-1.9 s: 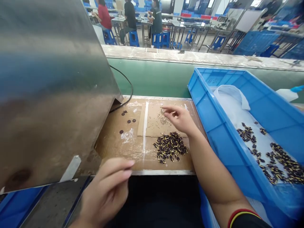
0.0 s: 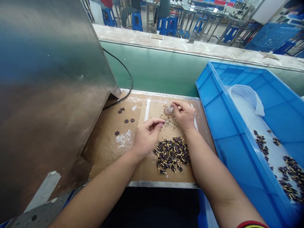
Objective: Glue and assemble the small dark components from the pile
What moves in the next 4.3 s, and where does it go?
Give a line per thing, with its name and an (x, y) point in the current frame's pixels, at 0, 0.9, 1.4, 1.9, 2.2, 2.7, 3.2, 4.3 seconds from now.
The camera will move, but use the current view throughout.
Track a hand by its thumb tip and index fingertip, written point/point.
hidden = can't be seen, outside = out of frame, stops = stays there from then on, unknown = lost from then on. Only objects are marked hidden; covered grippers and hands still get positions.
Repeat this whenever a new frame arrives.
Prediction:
small dark round disc: (163, 123) (159, 118) (160, 119) (161, 120) (160, 120) (159, 119) stops
small black and yellow component: (172, 104) (169, 120) (167, 121) (166, 123) (166, 123) (167, 123) (168, 123) (160, 122)
left hand: (162, 125)/(164, 123) (161, 120)/(158, 117) (162, 123)/(160, 120) (163, 123)/(161, 119) (161, 123)/(159, 119) (162, 122)/(158, 119) (157, 120)/(154, 119) (158, 122)/(154, 120)
right hand: (174, 104)/(171, 103) (173, 117)/(171, 116) (170, 118)/(170, 118) (169, 122)/(167, 120) (169, 121)/(168, 121) (170, 122)/(169, 121) (171, 121)/(171, 122) (164, 127)/(160, 121)

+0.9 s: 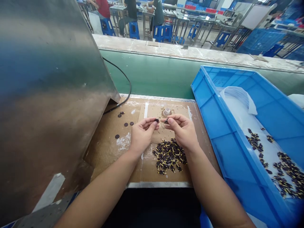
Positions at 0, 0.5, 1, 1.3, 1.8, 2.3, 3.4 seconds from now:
small black and yellow component: (166, 122) (164, 122) (163, 124) (163, 124) (164, 124) (165, 124) (158, 123)
right hand: (169, 118)/(168, 117) (167, 119)/(167, 120) (166, 123)/(165, 122) (166, 122)/(165, 122) (167, 123)/(166, 122) (167, 122)/(168, 123) (161, 128)/(158, 122)

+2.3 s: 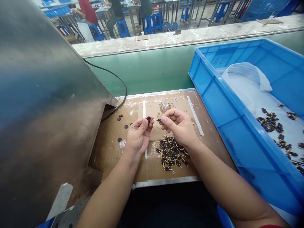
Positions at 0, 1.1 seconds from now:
small black and yellow component: (160, 121) (152, 122)
right hand: (161, 119)/(163, 119) (156, 126)/(151, 120)

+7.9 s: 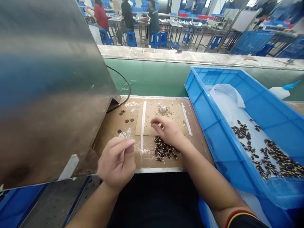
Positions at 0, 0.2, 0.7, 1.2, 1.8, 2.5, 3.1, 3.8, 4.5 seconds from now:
small dark round disc: hidden (148, 112) (156, 113) (157, 113) (155, 113) (153, 111) stops
small black and yellow component: hidden (166, 102) (166, 101) (164, 104) (169, 97) (163, 113) (164, 112) (155, 113) (155, 112)
right hand: (154, 125)/(152, 125) (167, 103)/(164, 102) (168, 102)/(165, 99) (166, 103)/(164, 102) (169, 100)/(167, 98) (164, 111)/(164, 111) (164, 111)/(165, 111) (158, 117)/(156, 112) (158, 116)/(156, 112)

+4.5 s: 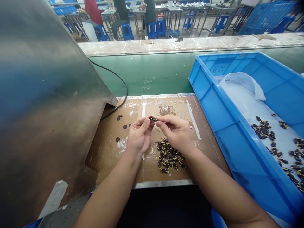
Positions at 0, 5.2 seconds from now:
right hand: (158, 124)/(155, 119) (170, 102)/(167, 100)

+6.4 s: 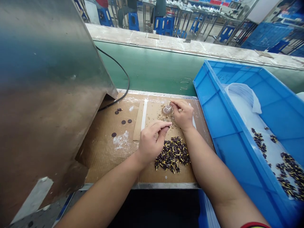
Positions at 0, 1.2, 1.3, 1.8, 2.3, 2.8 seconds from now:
small dark round disc: (169, 127) (156, 118) (158, 119) (161, 118) (156, 118) (157, 119)
small black and yellow component: (171, 104) (172, 117) (169, 118) (170, 117) (164, 121) (162, 121)
left hand: (167, 129)/(172, 125) (159, 120)/(156, 118) (161, 121)/(158, 118) (161, 124)/(160, 119) (156, 122)/(153, 119) (157, 122)/(154, 120)
right hand: (173, 104)/(170, 102) (177, 113)/(175, 109) (172, 117)/(170, 115) (174, 117)/(171, 116) (166, 127)/(167, 120) (165, 127)/(164, 121)

